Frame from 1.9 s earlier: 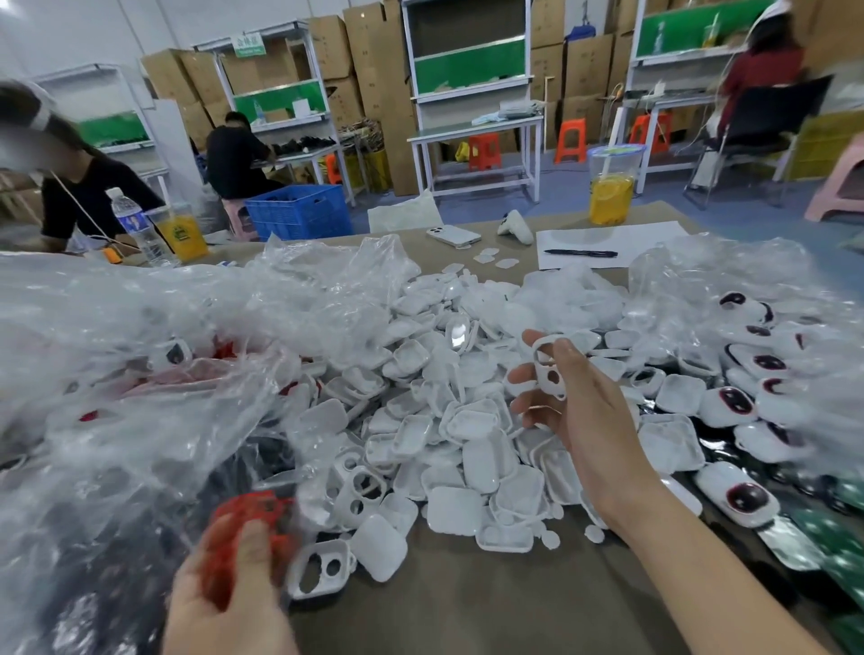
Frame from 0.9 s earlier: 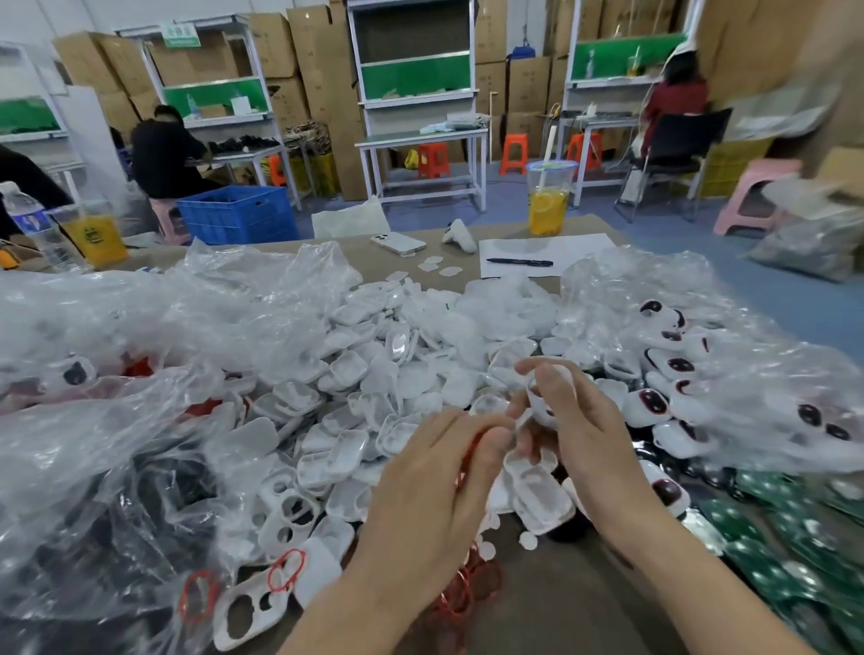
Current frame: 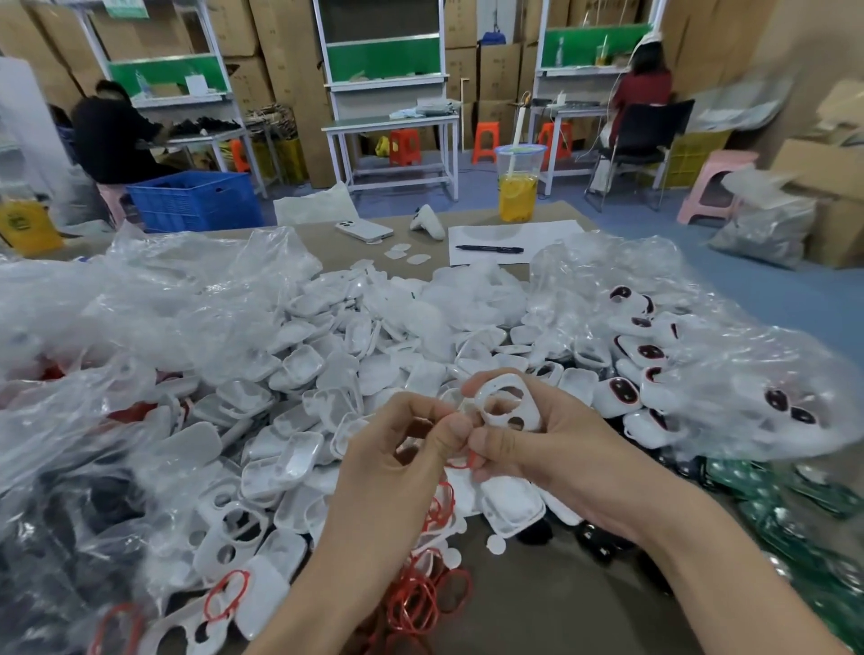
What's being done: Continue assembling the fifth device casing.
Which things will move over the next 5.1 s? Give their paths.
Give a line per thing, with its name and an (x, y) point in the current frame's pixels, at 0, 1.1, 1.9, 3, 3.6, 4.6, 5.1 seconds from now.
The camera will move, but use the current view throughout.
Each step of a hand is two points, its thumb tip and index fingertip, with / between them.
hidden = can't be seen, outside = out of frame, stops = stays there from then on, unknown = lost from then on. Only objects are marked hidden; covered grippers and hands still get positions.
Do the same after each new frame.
white casing shell with two holes: (508, 405) (508, 417) (504, 430) (498, 419) (500, 422) (491, 414) (493, 408)
left hand: (467, 415)/(464, 430) (450, 413)/(455, 401) (451, 407)/(454, 414) (442, 406)/(448, 409) (456, 418)/(447, 410) (460, 415)/(462, 404) (468, 424)/(449, 395)
right hand: (466, 441)/(458, 399) (465, 410)/(462, 424) (458, 411)/(450, 429) (463, 412)/(454, 405) (458, 414)/(455, 412) (461, 403)/(449, 393) (468, 401)/(455, 368)

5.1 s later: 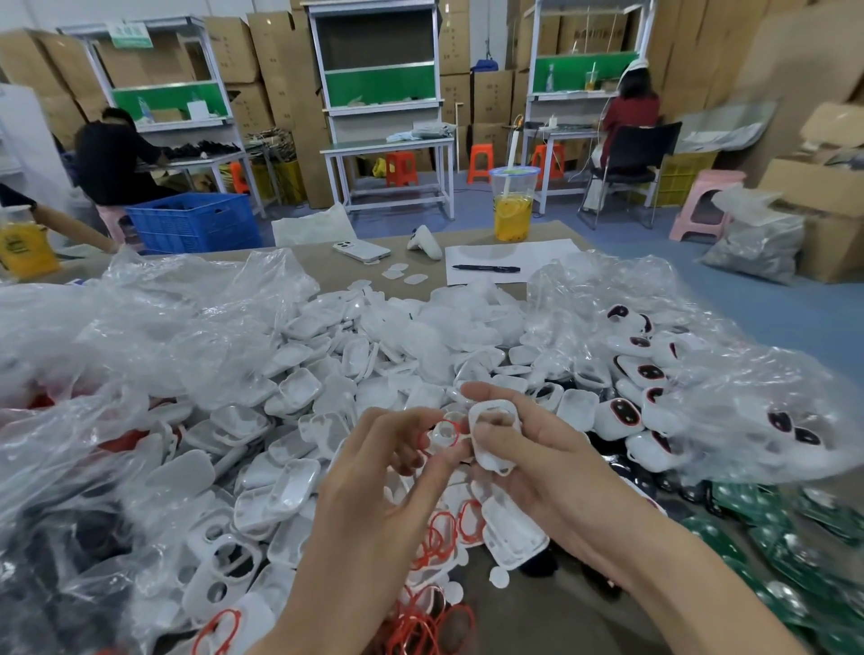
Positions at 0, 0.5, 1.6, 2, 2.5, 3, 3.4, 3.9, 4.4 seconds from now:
white casing shell with two holes: (494, 435) (454, 432) (450, 449) (451, 447) (447, 448) (444, 444) (445, 446) (447, 443) (447, 437)
red oval ring: (454, 434) (442, 432) (436, 434) (442, 433) (447, 433) (444, 429) (444, 430) (447, 429) (452, 430)
left hand: (469, 452)/(449, 423) (456, 454)/(454, 428) (456, 455)/(450, 419) (435, 440)/(455, 410) (436, 437)/(447, 414) (433, 430)/(448, 408) (431, 428)/(455, 408) (434, 424)/(459, 407) (438, 421)/(447, 403)
right hand: (469, 428)/(455, 393) (458, 434)/(437, 398) (454, 430)/(422, 411) (461, 426)/(429, 410) (459, 424)/(428, 403) (457, 433)/(428, 412) (449, 444)/(427, 418) stops

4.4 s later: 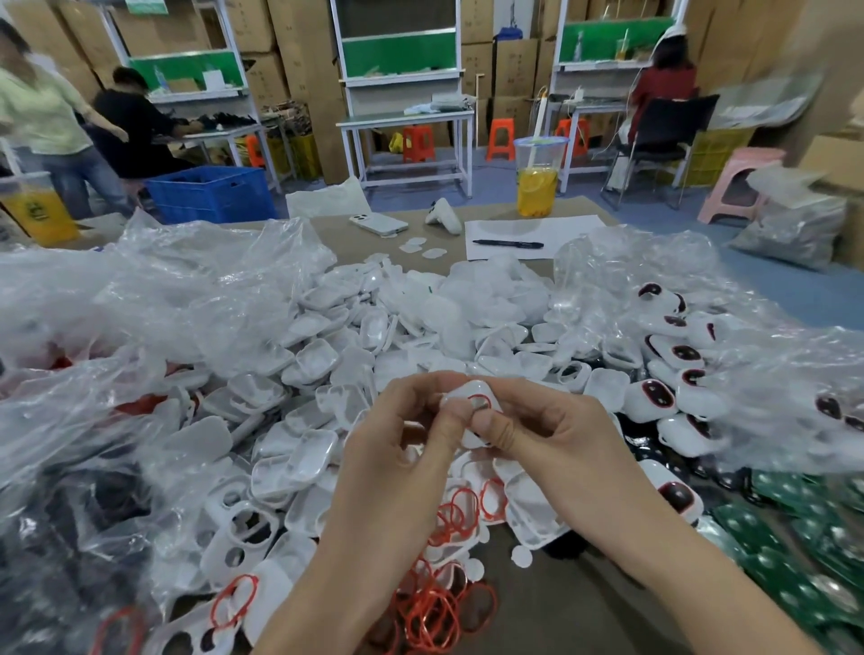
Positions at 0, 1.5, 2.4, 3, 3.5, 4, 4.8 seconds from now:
white casing shell with two holes: (471, 411) (557, 364) (563, 368) (510, 409) (513, 404) (487, 409) (477, 415)
red oval ring: (477, 404) (566, 355) (571, 358) (511, 401) (516, 386) (490, 396) (481, 400)
black oval insert: hidden hidden hidden (462, 397) (459, 395) (451, 400) (481, 402)
left hand: (463, 394)/(472, 375) (499, 472)/(491, 474) (559, 454)/(570, 466) (447, 391)/(469, 395) (451, 397)/(465, 384) (454, 402)/(465, 399) (461, 403)/(457, 366)
right hand: (470, 414)/(452, 386) (553, 353)/(550, 341) (560, 356)/(553, 332) (478, 406)/(488, 383) (491, 394)/(491, 370) (484, 394)/(467, 365) (482, 403)/(464, 365)

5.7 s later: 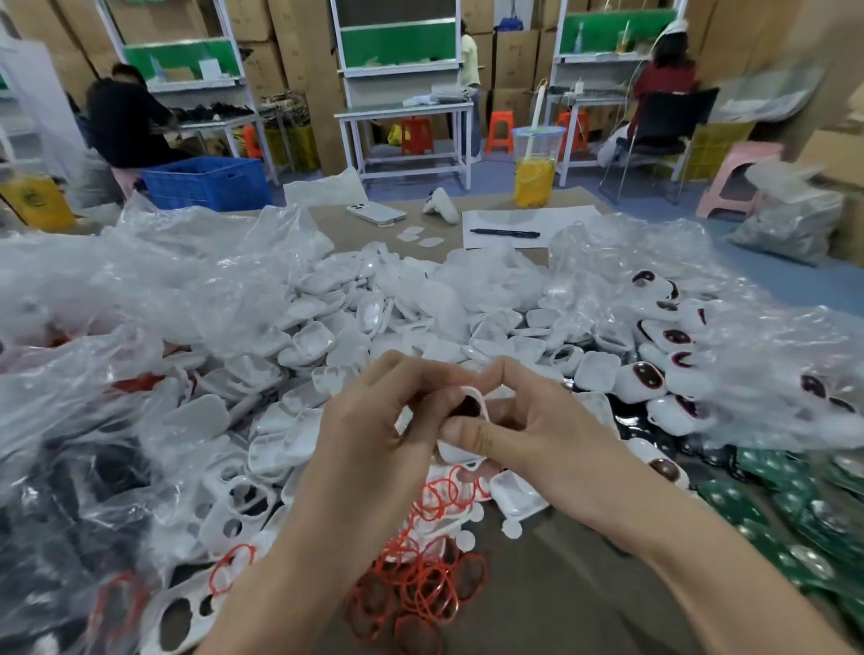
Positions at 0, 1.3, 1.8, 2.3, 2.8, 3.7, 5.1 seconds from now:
white casing shell with two holes: (463, 423) (558, 357) (547, 360) (542, 426) (539, 411) (541, 403) (508, 421)
red oval ring: (466, 406) (575, 353) (558, 350) (560, 422) (558, 408) (557, 401) (524, 419)
black oval insert: (466, 406) (575, 353) (559, 349) (561, 421) (560, 407) (559, 399) (525, 418)
small white round button: (512, 528) (512, 528) (519, 533) hidden hidden (479, 411) (492, 420)
left hand: (453, 393)/(479, 383) (510, 526)/(506, 519) (540, 551)/(517, 551) (486, 428)/(500, 417) (475, 409)/(496, 381) (479, 413)/(496, 407) (499, 424)/(500, 380)
right hand: (442, 425)/(457, 409) (562, 348)/(562, 330) (546, 347)/(543, 328) (546, 415)/(556, 411) (544, 403)/(554, 393) (555, 394)/(551, 379) (521, 417)/(515, 396)

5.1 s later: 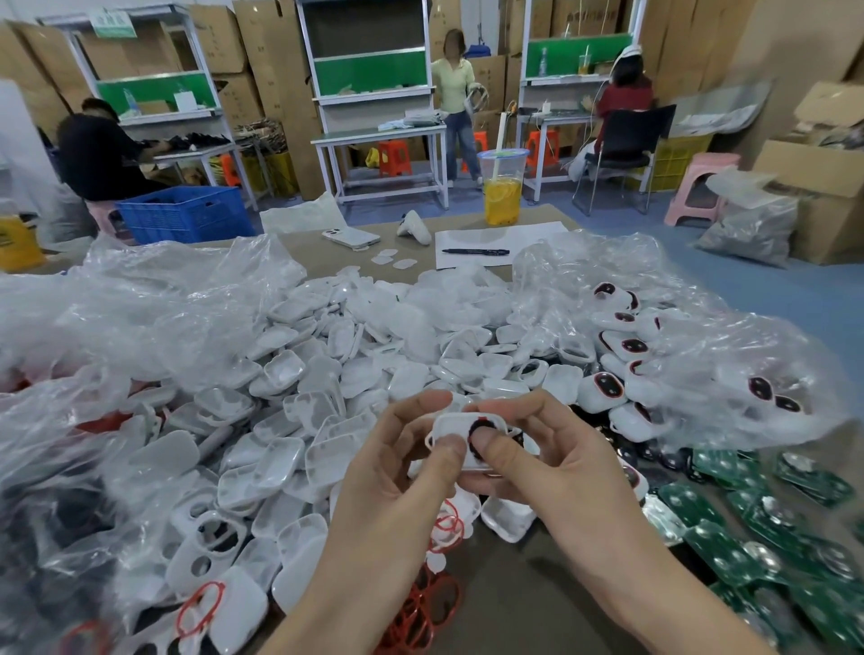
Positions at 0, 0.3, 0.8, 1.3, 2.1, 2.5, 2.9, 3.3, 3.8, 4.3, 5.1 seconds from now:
white casing shell with two holes: (467, 440) (473, 464) (520, 585) (514, 583) stops
red oval ring: (482, 438) (488, 460) (533, 585) stops
black oval insert: (482, 436) (488, 458) (534, 586) stops
small white round button: (452, 440) (459, 465) hidden hidden (496, 584) stops
left hand: (459, 444)/(458, 401) (462, 458)/(461, 450) (503, 561)/(499, 559) (497, 552)/(503, 527) (213, 364)/(209, 346) (245, 415)/(250, 392) (238, 409)/(249, 366) (175, 355)/(195, 319) (147, 422)/(168, 416) (401, 553)/(412, 480) (413, 515)/(412, 504)
right hand: (481, 435)/(475, 415) (481, 454)/(482, 446) (533, 559)/(527, 572) (531, 560)/(526, 563) (426, 395)/(408, 392) (331, 390)/(310, 385) (327, 391)/(304, 386) (361, 347)/(340, 340) (290, 400)/(263, 393) (523, 412)/(512, 369) (548, 418)/(525, 388)

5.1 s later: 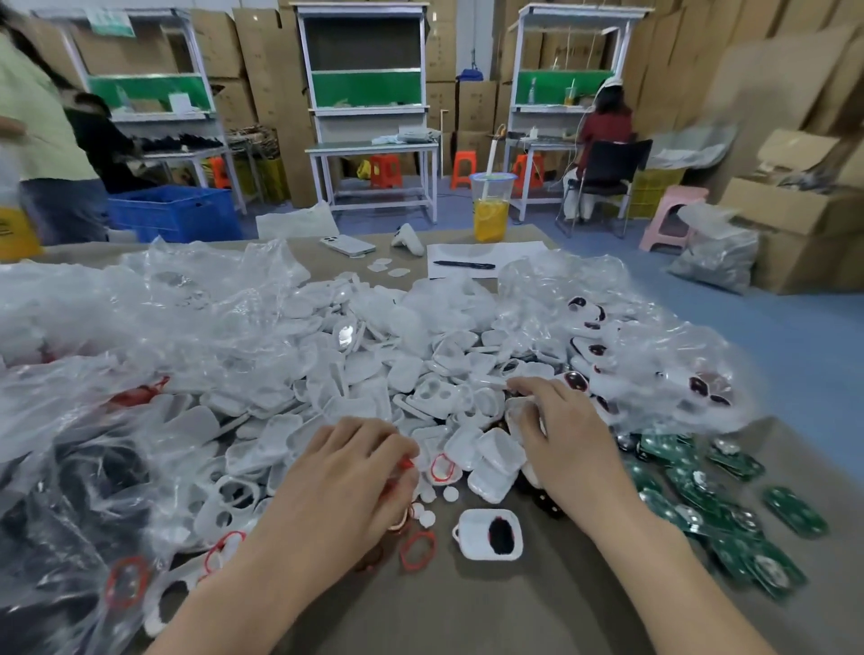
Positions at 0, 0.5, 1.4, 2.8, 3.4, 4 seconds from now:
translucent white plastic plate: hidden hidden hidden (455, 382) (461, 386) (465, 398)
left hand: (409, 474)/(407, 470) (400, 322)/(402, 306) (427, 264)/(426, 267) (436, 380)/(446, 388) (435, 382)/(452, 407) (436, 395)/(455, 416)
right hand: (523, 403)/(505, 378) (480, 334)/(466, 310) (486, 302)/(475, 284) (469, 387)/(461, 404) (486, 365)/(463, 390) (480, 376)/(468, 412)

